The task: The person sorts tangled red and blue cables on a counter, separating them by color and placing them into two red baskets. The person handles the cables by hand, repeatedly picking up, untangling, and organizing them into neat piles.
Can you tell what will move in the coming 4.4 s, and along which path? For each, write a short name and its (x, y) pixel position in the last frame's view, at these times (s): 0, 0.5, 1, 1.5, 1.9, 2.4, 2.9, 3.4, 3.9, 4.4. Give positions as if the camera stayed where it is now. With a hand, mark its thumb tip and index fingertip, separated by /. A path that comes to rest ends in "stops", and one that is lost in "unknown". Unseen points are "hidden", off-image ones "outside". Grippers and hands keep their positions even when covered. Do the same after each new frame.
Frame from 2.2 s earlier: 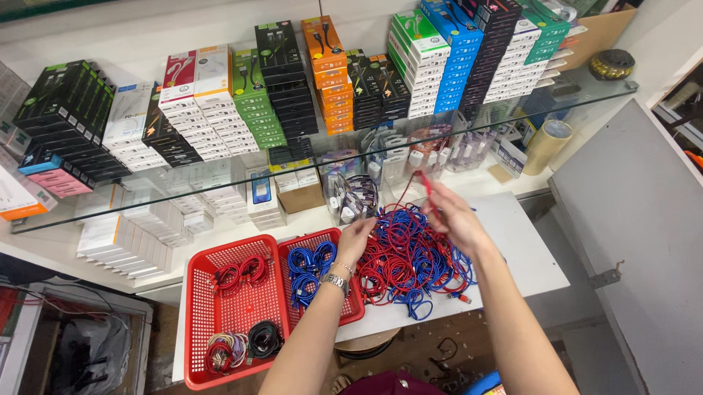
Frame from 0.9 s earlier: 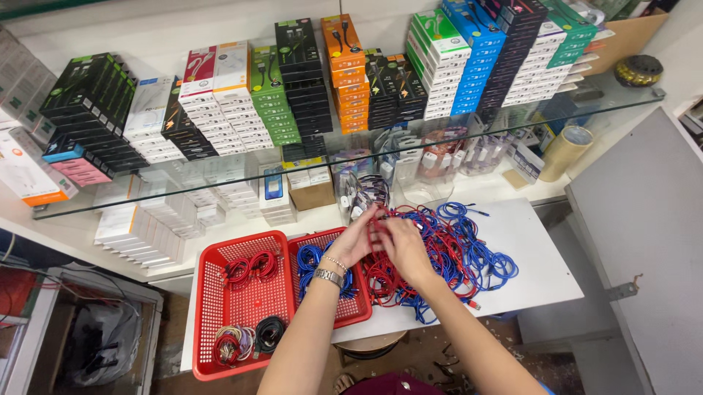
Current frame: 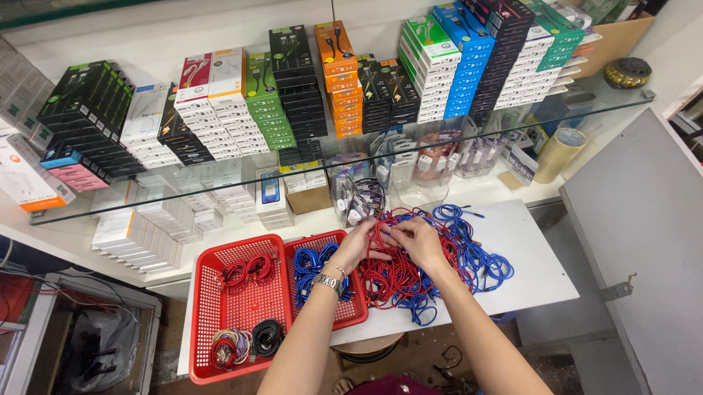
red braided cable: (384, 230) (387, 223) (390, 211) (404, 218) (402, 217) (405, 210) (412, 213) (400, 211) (415, 209) (429, 209)
left hand: (373, 218)/(387, 227) (387, 232)/(389, 232) (372, 230)/(378, 234) (370, 218)/(381, 221) (383, 221)/(391, 225) (336, 204)/(347, 205) (368, 205)/(379, 207) (329, 199)/(340, 198) (386, 211)/(397, 208) (387, 223)/(393, 231)
right hand: (394, 232)/(396, 228) (383, 228)/(394, 230) (421, 201)/(416, 202) (444, 231)/(448, 224) (421, 224)/(415, 231) (486, 226)/(485, 232) (454, 219)/(446, 225) (466, 254)/(468, 262) (450, 224)/(455, 199) (460, 202)/(461, 192)

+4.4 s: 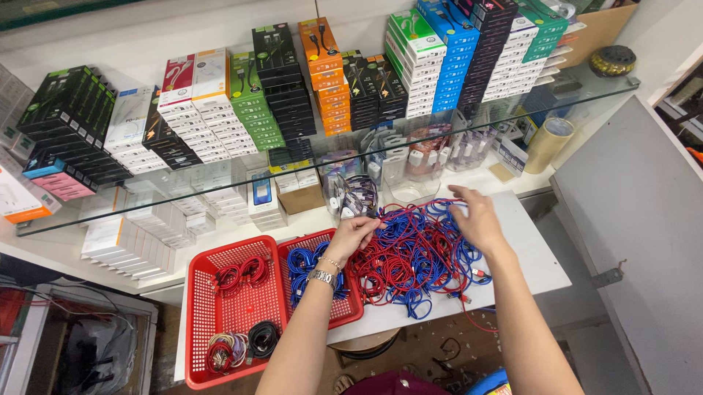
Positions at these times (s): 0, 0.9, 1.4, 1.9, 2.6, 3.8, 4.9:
red braided cable: (420, 205) (385, 215) (381, 226) (403, 218) (406, 233) (410, 243) (398, 219)
left hand: (378, 221)/(385, 229) (342, 186)/(356, 191) (367, 202)/(378, 197) (389, 214)/(398, 226) (400, 229)/(400, 248) (405, 249)/(393, 262) (387, 205)/(396, 211)
right hand: (450, 197)/(451, 187) (412, 239)/(410, 242) (382, 274)/(377, 282) (425, 216)/(420, 222) (427, 220)/(424, 224) (434, 242)/(433, 253) (418, 234)/(411, 239)

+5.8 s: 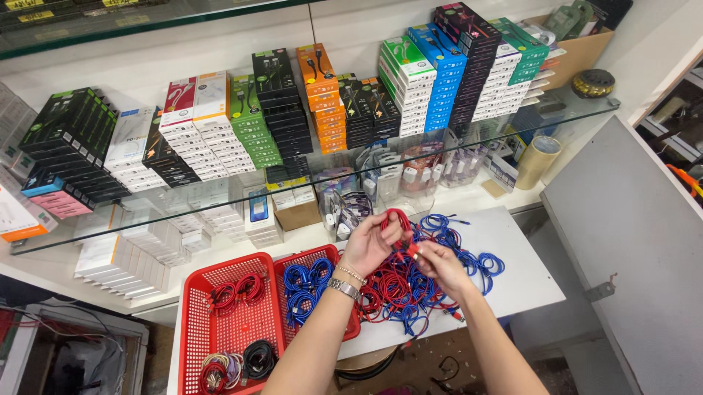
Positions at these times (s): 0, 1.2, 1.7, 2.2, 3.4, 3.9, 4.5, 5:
red braided cable: (398, 226) (384, 232) (392, 251) (399, 242) (381, 241) (335, 255) (253, 285) (229, 293)
left hand: (384, 212)/(394, 220) (398, 229)/(390, 234) (398, 231)/(400, 250) (392, 241)/(389, 231) (374, 241)/(371, 230) (325, 262)/(318, 254) (242, 291)/(236, 289) (218, 302)/(211, 296)
right hand: (420, 246)/(412, 253) (393, 266)/(392, 270) (401, 255)/(398, 248) (415, 245)/(417, 236) (399, 245)/(393, 242) (343, 255)/(345, 249) (258, 278)/(266, 269) (231, 285)/(237, 279)

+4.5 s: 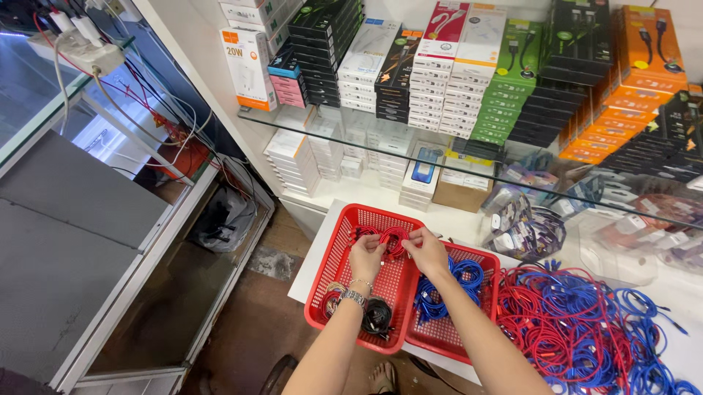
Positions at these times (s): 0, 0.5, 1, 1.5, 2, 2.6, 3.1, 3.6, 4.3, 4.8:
red braided cable: (393, 242) (367, 235) (375, 239) (363, 233) stops
blue braided cable: (634, 332) (634, 332) (634, 332) (634, 332) (634, 332) (634, 332) (689, 343) (643, 318) (566, 259) (555, 273)
left hand: (384, 245)/(378, 238) (357, 239)/(353, 230) (368, 238)/(361, 220) (467, 250)/(469, 238) (594, 314)/(597, 306) (640, 364)/(642, 356) (685, 388)/(690, 361) (672, 322)/(678, 344) (582, 278)/(591, 283) (580, 272)/(599, 276)
right hand: (405, 242)/(414, 237) (375, 232)/(383, 229) (383, 230)/(383, 226) (474, 246)/(473, 243) (608, 315)/(606, 310) (615, 381)/(608, 369) outside outside/(696, 310) (596, 285)/(595, 271) (578, 301)/(590, 280)

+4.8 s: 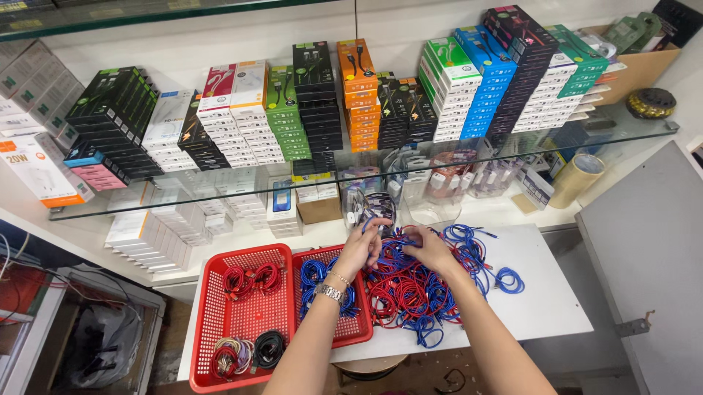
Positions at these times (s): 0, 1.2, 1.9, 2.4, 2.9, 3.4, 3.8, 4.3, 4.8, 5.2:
blue braided cable: (388, 237) (387, 212) (391, 222) (392, 228) (380, 236) (378, 195) (368, 209) (387, 225) (410, 235) (409, 246)
left hand: (377, 227)/(392, 224) (354, 240)/(356, 246) (345, 216)/(353, 221) (384, 227)/(388, 223) (367, 220)/(367, 219) (380, 221)/(386, 221) (372, 211)/(378, 215) (380, 215)/(379, 217) (395, 239)/(395, 249) (405, 247)/(403, 257)
right hand: (406, 249)/(408, 230) (430, 191)/(415, 199) (436, 222)/(432, 226) (410, 234)/(406, 233) (408, 268)/(408, 277) (418, 224)/(409, 230) (415, 240)/(410, 247) (483, 280)/(494, 286) (439, 241)/(433, 246) (421, 256)/(415, 257)

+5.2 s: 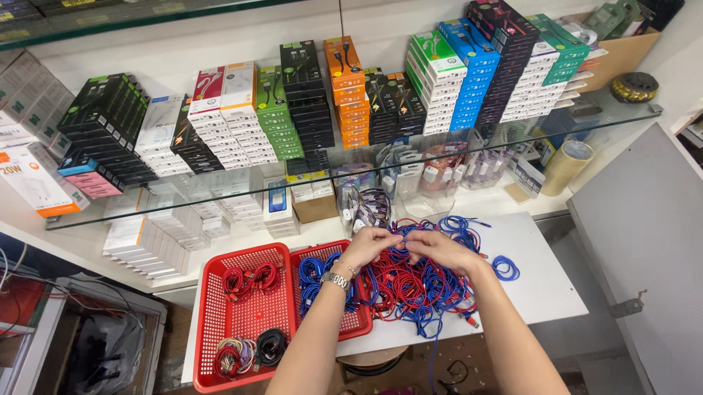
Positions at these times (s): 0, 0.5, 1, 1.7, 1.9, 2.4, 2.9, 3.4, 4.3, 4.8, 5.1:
blue braided cable: (402, 237) (404, 226) (406, 215) (408, 233) (409, 243) (389, 225) (410, 236) (406, 242) (405, 258) (397, 225) (386, 245)
left hand: (398, 238)/(396, 248) (393, 225)/(399, 234) (391, 222)/(393, 241) (402, 231)/(407, 244) (410, 244)/(411, 260) (398, 221)/(400, 229) (405, 229)/(412, 239) (403, 240)/(400, 259) (409, 253)/(403, 270) (401, 213)/(408, 216) (401, 248)/(392, 252)
right hand: (414, 246)/(408, 247) (424, 222)/(417, 230) (458, 199)/(449, 207) (436, 223)/(428, 232) (471, 205)/(463, 208) (406, 261)/(400, 272) (440, 239)/(434, 241) (422, 246)/(416, 254) (432, 251)/(426, 260) (394, 255)/(391, 265) (405, 265)/(402, 273)

